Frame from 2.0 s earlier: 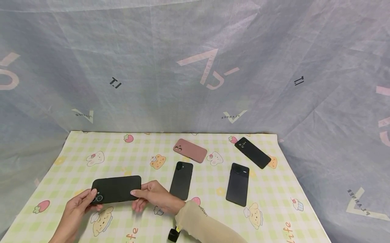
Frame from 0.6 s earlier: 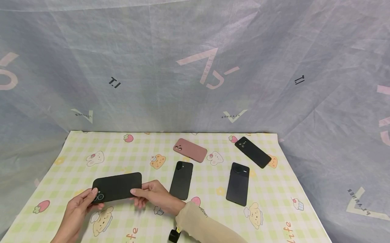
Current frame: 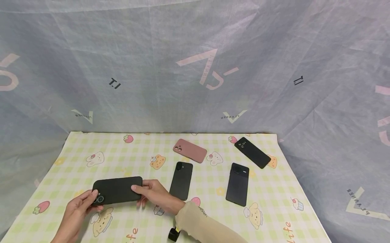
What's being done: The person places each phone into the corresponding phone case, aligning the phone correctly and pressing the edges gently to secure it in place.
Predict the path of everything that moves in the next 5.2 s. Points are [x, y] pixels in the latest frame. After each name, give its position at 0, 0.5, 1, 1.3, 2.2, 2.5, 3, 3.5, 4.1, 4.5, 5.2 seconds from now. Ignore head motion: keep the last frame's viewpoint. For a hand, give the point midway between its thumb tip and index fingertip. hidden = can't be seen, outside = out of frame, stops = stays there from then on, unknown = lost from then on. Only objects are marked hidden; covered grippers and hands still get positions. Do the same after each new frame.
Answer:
phone in black case: [118, 190] [120, 195] [118, 200] [118, 201] [121, 194] [122, 195] [119, 191] [116, 191] [112, 192] [113, 191] [115, 191]
left hand: [100, 192] [104, 195] [100, 188] [103, 189] [102, 194] [102, 192] [100, 186] [102, 177] [105, 171] [110, 169] [117, 174]
right hand: [131, 190] [134, 185] [133, 189] [133, 190] [134, 188] [134, 192] [143, 188] [164, 181] [187, 175] [196, 172] [201, 169]

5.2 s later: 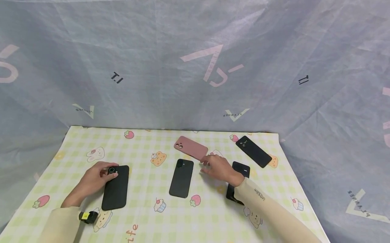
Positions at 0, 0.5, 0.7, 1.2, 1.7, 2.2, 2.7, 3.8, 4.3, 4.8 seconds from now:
left hand: [117, 170] [118, 171] [119, 169] [145, 167] [169, 173] [179, 175] [181, 179] stops
right hand: [201, 168] [202, 165] [202, 164] [201, 160] [199, 155] stops

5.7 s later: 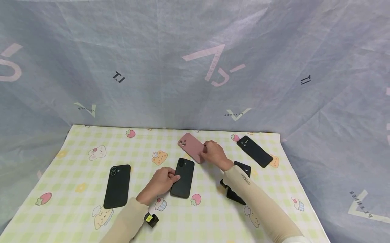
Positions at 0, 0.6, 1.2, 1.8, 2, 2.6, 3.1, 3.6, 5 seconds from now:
pink phone case: [193, 148] [193, 150] [195, 154] [197, 158] [197, 160] [190, 164] [184, 169] [182, 170] [179, 172]
dark gray dual-camera phone: [182, 178] [179, 179] [172, 181] [168, 180] [166, 180] [168, 175] [170, 175] stops
left hand: [178, 177] [174, 179] [166, 179] [161, 179] [160, 179] [160, 175] [165, 173] stops
right hand: [202, 152] [203, 152] [204, 156] [208, 160] [208, 162] [201, 170] [195, 175] [193, 176] [189, 178]

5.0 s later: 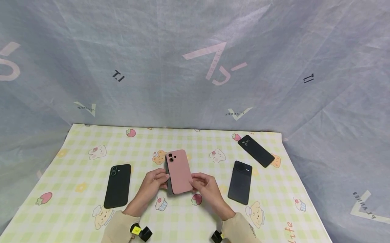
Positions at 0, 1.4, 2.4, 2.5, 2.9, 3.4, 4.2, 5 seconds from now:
pink phone case: [180, 172] [180, 173] [180, 171] [180, 172] [178, 182] [179, 180] [179, 172] [179, 181]
left hand: [169, 173] [175, 175] [176, 173] [174, 173] [164, 170] [165, 171] [164, 169] [166, 174]
right hand: [190, 178] [190, 180] [187, 181] [187, 181] [187, 190] [189, 187] [195, 175] [195, 175]

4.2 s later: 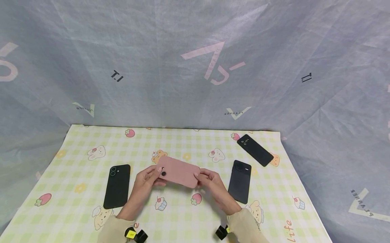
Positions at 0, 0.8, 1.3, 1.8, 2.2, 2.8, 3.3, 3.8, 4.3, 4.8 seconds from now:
pink phone case: [179, 172] [179, 181] [179, 183] stops
left hand: [163, 169] [166, 174] stops

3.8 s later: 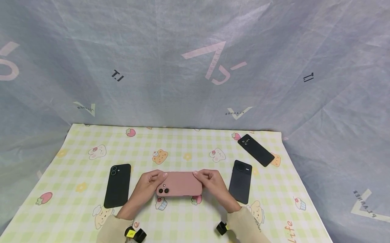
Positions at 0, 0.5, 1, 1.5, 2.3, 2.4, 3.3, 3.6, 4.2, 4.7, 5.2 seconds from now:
pink phone case: [179, 184] [180, 184] [180, 184] [180, 184] [180, 185] [181, 185] [181, 185] [182, 183] [184, 178] [183, 176] [181, 173]
right hand: [193, 176] [193, 175] [194, 175] [195, 176] [196, 177] [196, 177] [196, 176] [198, 176] [201, 172] [198, 171] [194, 179]

